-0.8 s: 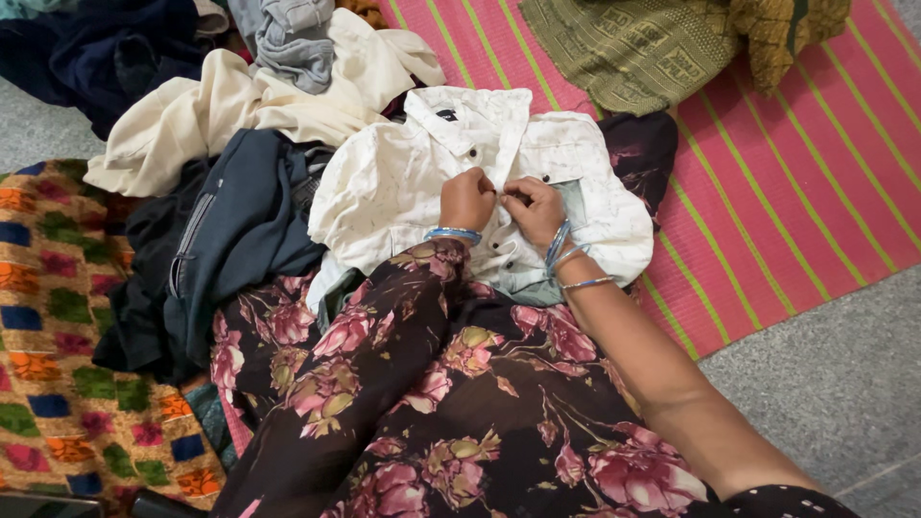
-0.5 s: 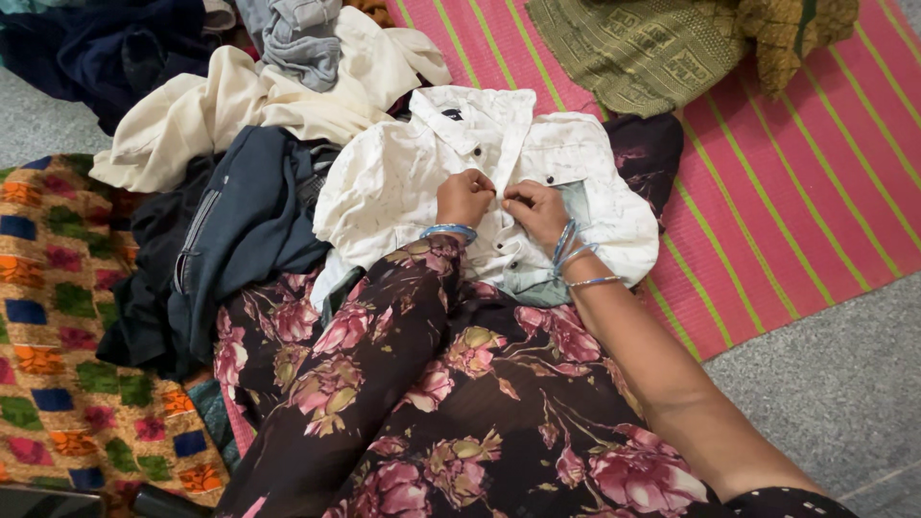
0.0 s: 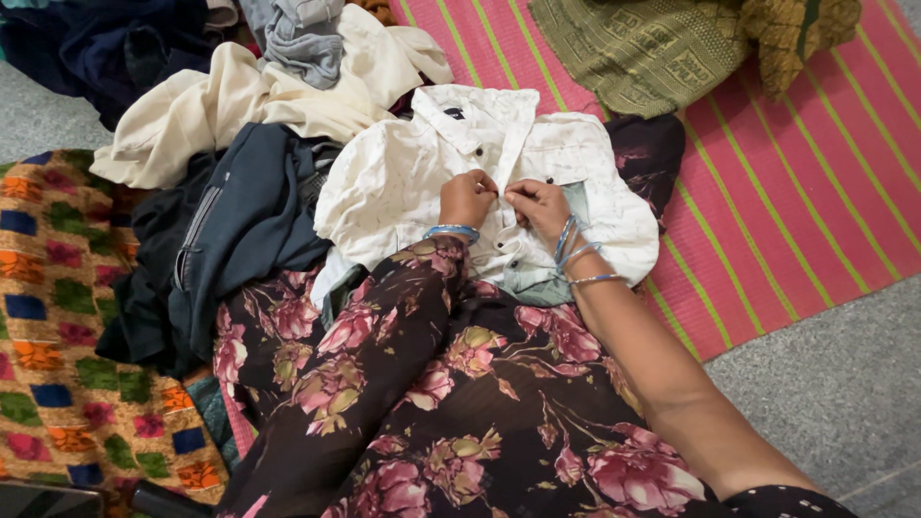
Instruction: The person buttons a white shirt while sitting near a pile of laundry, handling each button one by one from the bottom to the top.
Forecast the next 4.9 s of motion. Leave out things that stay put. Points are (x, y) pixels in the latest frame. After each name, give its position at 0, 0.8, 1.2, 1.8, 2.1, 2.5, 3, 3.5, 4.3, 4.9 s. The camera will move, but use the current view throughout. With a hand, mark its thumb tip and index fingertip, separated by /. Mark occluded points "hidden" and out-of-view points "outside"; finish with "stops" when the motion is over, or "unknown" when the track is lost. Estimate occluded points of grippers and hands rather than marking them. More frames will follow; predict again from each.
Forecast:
white button-up shirt: (488, 194) (488, 192) (486, 193) (486, 193) (485, 195) (485, 195) (490, 194) (493, 194) (517, 184) (518, 204)
left hand: (493, 194)/(492, 189) (504, 192)/(498, 192) (492, 194)/(484, 194) (488, 197)/(480, 184) (486, 203)/(477, 187) (495, 196)/(474, 179) (471, 143)/(474, 130) (467, 152)/(465, 143) (485, 195)/(480, 175) (503, 230)/(496, 216)
right hand: (510, 197)/(505, 197) (506, 203)/(509, 199) (499, 209)/(503, 207) (498, 205)/(503, 203) (498, 207)/(501, 208) (509, 193)/(509, 194) (514, 196)/(514, 175) (507, 152)/(505, 147) (573, 212)/(564, 205) (587, 240)/(583, 228)

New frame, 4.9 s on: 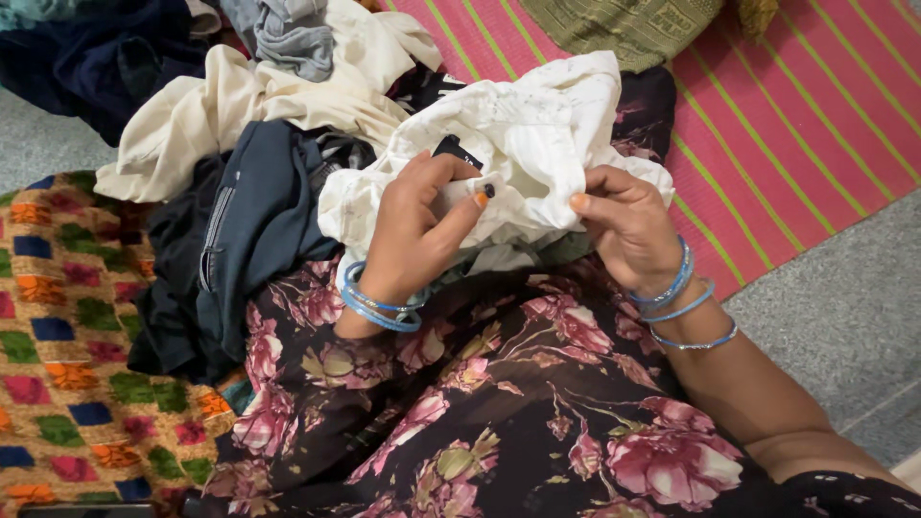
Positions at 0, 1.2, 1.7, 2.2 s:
left hand: (482, 200)/(474, 185) (477, 139)/(474, 134) (507, 201)/(497, 190) (500, 226)/(498, 210)
right hand: (577, 199)/(572, 187) (550, 123)/(546, 111) (530, 195)/(532, 183) (535, 213)/(532, 190)

